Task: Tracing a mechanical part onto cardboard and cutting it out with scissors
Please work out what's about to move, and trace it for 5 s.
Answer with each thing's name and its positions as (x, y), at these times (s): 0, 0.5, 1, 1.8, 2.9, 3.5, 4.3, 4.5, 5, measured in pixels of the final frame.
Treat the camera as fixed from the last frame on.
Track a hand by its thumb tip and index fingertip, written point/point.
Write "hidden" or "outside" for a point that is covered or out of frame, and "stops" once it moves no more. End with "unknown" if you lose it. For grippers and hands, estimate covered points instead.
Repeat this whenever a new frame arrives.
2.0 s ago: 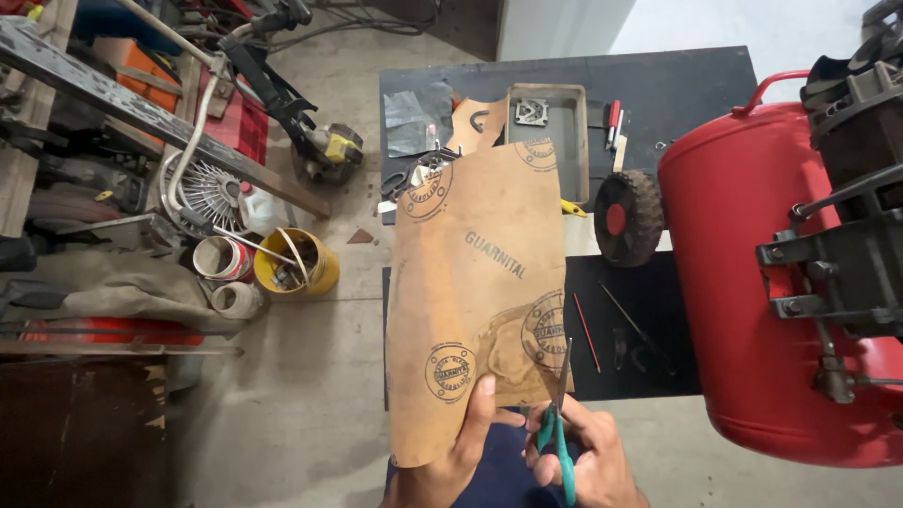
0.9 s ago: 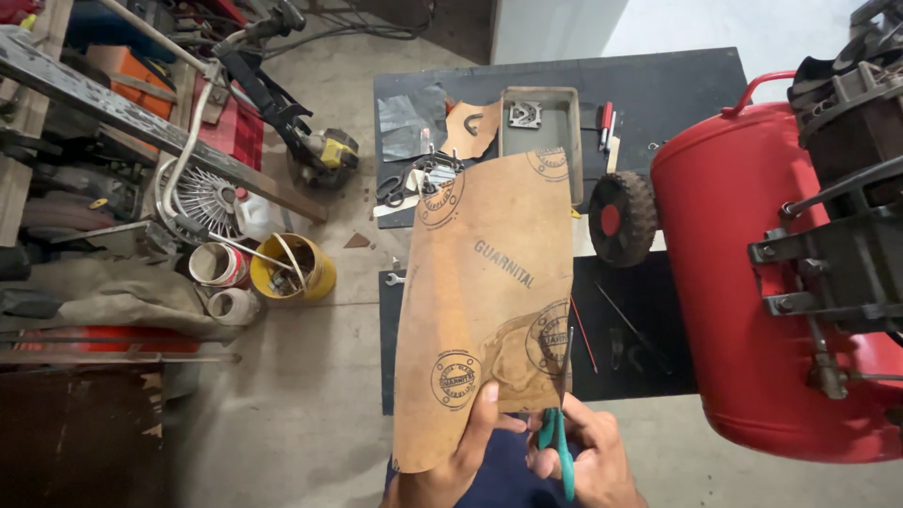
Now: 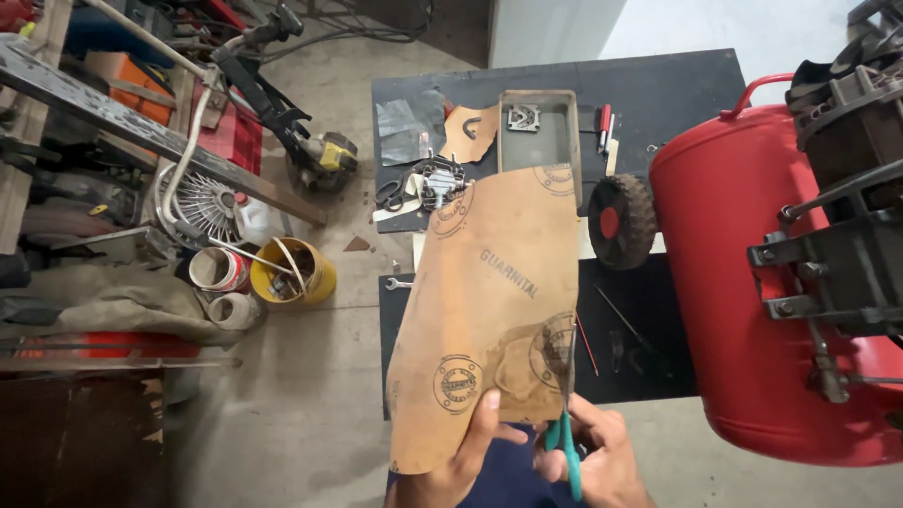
teal-handled scissors: (564, 416) (561, 414) (569, 400) (574, 399) (539, 416) (541, 420) (555, 438) (554, 441) (556, 445)
large brown stamped cardboard sheet: (490, 306) (487, 307) (497, 315) (503, 320) (493, 332) (491, 341) (498, 357) (495, 366) (510, 377)
left hand: (514, 415)/(497, 398) (507, 416)/(492, 397) (496, 412)/(478, 392) (491, 420)/(494, 408) (498, 392)/(471, 357) (506, 412)/(467, 389) (491, 422)/(485, 373) (489, 419)/(498, 373) (493, 425)/(505, 390)
right hand: (547, 465)/(530, 420) (525, 455)/(533, 421) (559, 449)/(536, 420) (559, 448)/(538, 408) (518, 463)/(504, 409) (523, 471)/(507, 410) (540, 499)/(568, 465) (551, 490)/(561, 473) (545, 491)/(555, 477)

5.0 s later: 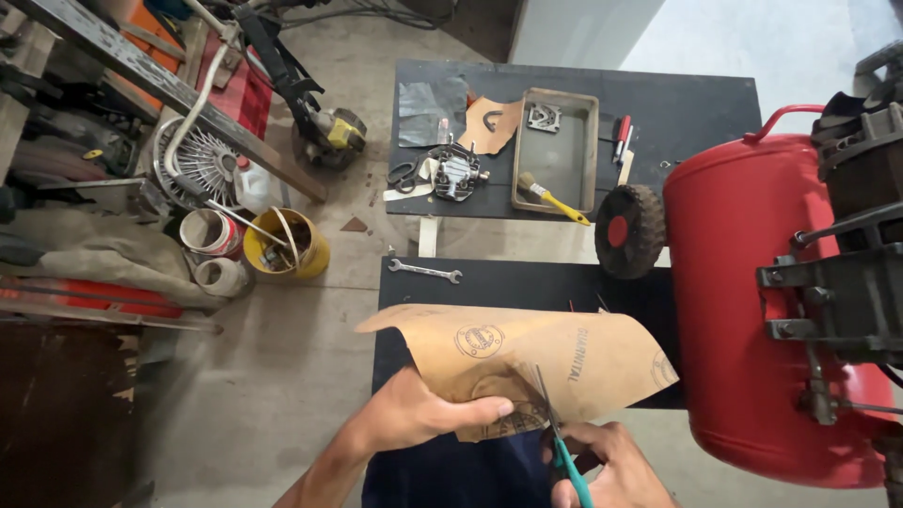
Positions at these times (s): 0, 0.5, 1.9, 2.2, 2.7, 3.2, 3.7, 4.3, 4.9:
teal-handled scissors: (556, 436) (555, 433) (552, 431) (555, 415) (556, 460) (608, 463) (452, 374) (478, 384) (463, 416)
large brown stamped cardboard sheet: (525, 363) (528, 359) (524, 362) (552, 353) (516, 329) (477, 348) (461, 325) (472, 317) (476, 314)
left hand: (506, 407)/(517, 375) (508, 406)/(520, 367) (502, 420)/(517, 384) (498, 387)/(502, 354) (474, 343)/(475, 339) (441, 393)/(436, 388) (409, 390)/(409, 387) (418, 370)/(432, 398) (423, 371)/(437, 409)
right hand: (543, 479)/(549, 467) (533, 473)/(552, 470) (533, 484)/(544, 476) (522, 447)/(546, 394) (534, 478)/(566, 465) (580, 492)/(597, 489) (449, 391)/(463, 376) (458, 399)/(471, 404) (455, 417)/(449, 439)

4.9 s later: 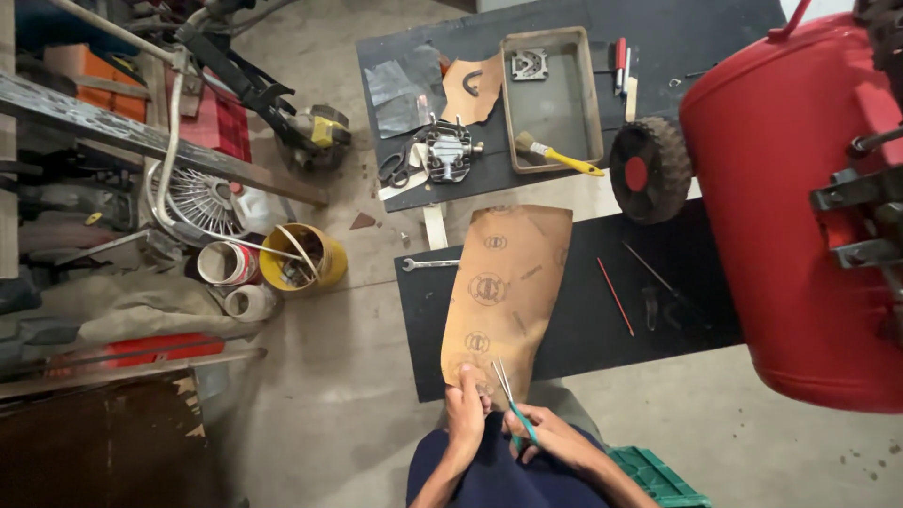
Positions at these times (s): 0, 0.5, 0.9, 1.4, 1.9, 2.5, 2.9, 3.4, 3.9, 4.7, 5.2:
teal-handled scissors: (514, 409) (502, 414) (498, 406) (498, 379) (492, 375) (487, 376) (481, 376) (479, 381) (474, 380) (477, 377) (475, 365)
large brown stamped cardboard sheet: (504, 298) (492, 295) (493, 294) (491, 289) (494, 288) (488, 289) (477, 292) (476, 293) (465, 289) (471, 295) (465, 306)
left hand: (463, 368)/(487, 403) (460, 367)/(476, 387) (464, 368)/(471, 393) (467, 368)/(483, 373) (467, 365)/(476, 370) (468, 362)/(471, 364) (462, 365)/(469, 363) (457, 366)/(459, 360) (449, 366)/(449, 356) (446, 369)/(453, 370) (444, 371)/(452, 371)
right hand: (506, 414)/(505, 434) (499, 415)/(489, 438) (491, 414)/(481, 428) (499, 378)/(486, 402) (477, 378)/(481, 393) (473, 388)/(475, 402) (466, 383)/(466, 396) (467, 395)/(471, 403) (463, 397)/(472, 403) (472, 399)/(492, 401) (480, 388)/(494, 384)

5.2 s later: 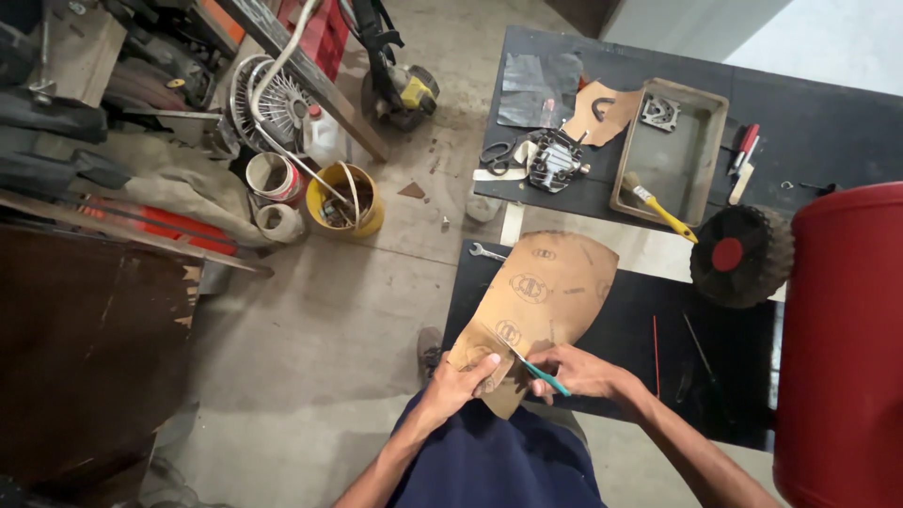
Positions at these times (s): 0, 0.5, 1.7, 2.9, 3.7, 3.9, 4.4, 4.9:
teal-handled scissors: (529, 365) (529, 370) (563, 354) (563, 359) (565, 356) (564, 354) (565, 346) (574, 340)
large brown stamped cardboard sheet: (536, 308) (536, 310) (620, 332) (618, 338) (619, 339) (618, 337) (629, 335) (629, 335)
left hand: (495, 359)/(498, 363) (492, 357)/(494, 346) (546, 324)/(535, 334) (548, 322)/(537, 333) (555, 330)/(543, 342) stops
right hand: (527, 389)/(540, 390) (531, 394)/(533, 400) (551, 355)/(544, 359) (544, 372)/(548, 376) (545, 370)/(551, 375) (545, 369)/(550, 376) (546, 364)/(551, 365) (553, 347)/(556, 357)

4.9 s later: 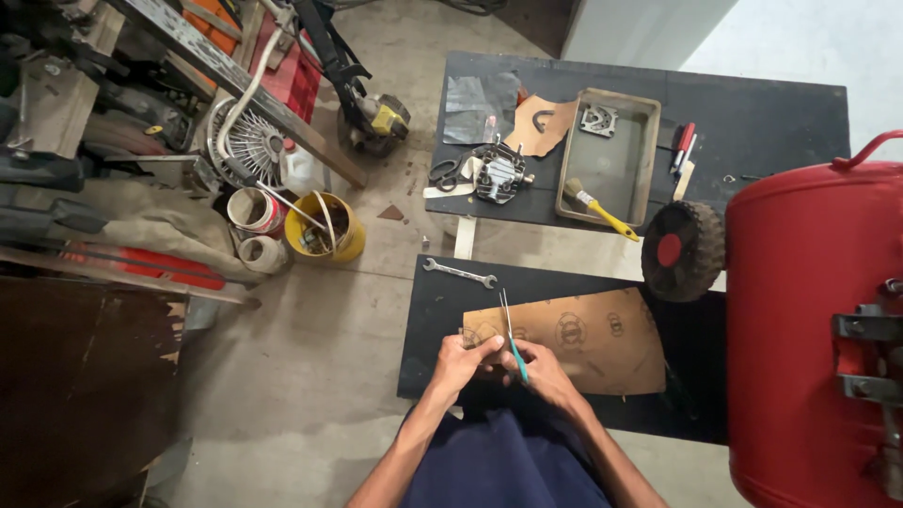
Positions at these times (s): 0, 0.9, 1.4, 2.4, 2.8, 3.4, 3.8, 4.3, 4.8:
teal-handled scissors: (512, 343) (510, 341) (564, 322) (634, 333) (647, 394) (598, 431) (597, 430) (588, 440) (591, 449)
small cardboard piece with traced outline: (484, 330) (482, 330) (480, 340) (537, 360) (529, 386) (539, 401) (542, 406) (535, 415) (534, 428)
left hand: (505, 340)/(496, 348) (502, 339)/(494, 348) (504, 350)/(492, 359) (558, 393)/(564, 361) (549, 386)/(547, 374) (558, 398)/(552, 404) (562, 407)/(558, 404) (557, 409)/(559, 404) (553, 419)/(558, 415)
right hand: (490, 352)/(498, 362) (493, 359)/(502, 369) (551, 330)/(539, 323) (563, 354)/(580, 341) (632, 447)/(595, 400) (593, 493)/(547, 411) (581, 485)/(551, 419) (548, 489)/(585, 468) outside/(594, 473)

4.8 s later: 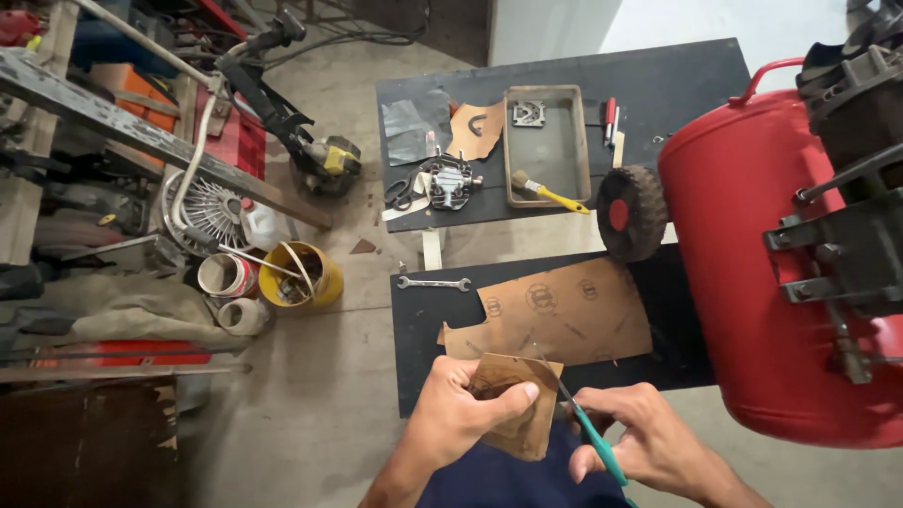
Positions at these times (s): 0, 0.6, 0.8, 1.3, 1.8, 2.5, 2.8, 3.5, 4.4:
teal-handled scissors: (577, 412) (590, 421) (586, 425) (544, 394) (554, 386) (553, 385) (554, 390) (555, 388) (561, 381)
small cardboard piece with traced outline: (516, 404) (511, 414) (508, 413) (489, 332) (503, 343) (502, 342) (506, 341) (508, 343) (516, 353)
left hand: (531, 390)/(537, 387) (529, 407)/(547, 398) (523, 409)/(550, 401) (527, 356)/(519, 356) (540, 357)/(531, 377) (540, 359)/(530, 364) (540, 364)/(526, 378) (543, 368)/(531, 380) (549, 382)/(539, 391)
right hand: (556, 475)/(585, 434) (586, 493)/(631, 444) (583, 493)/(633, 451) (510, 443)/(533, 428) (544, 435)/(529, 411) (524, 426)/(535, 413) (543, 444)/(536, 410) (518, 432)/(535, 413) (538, 431)/(531, 405)

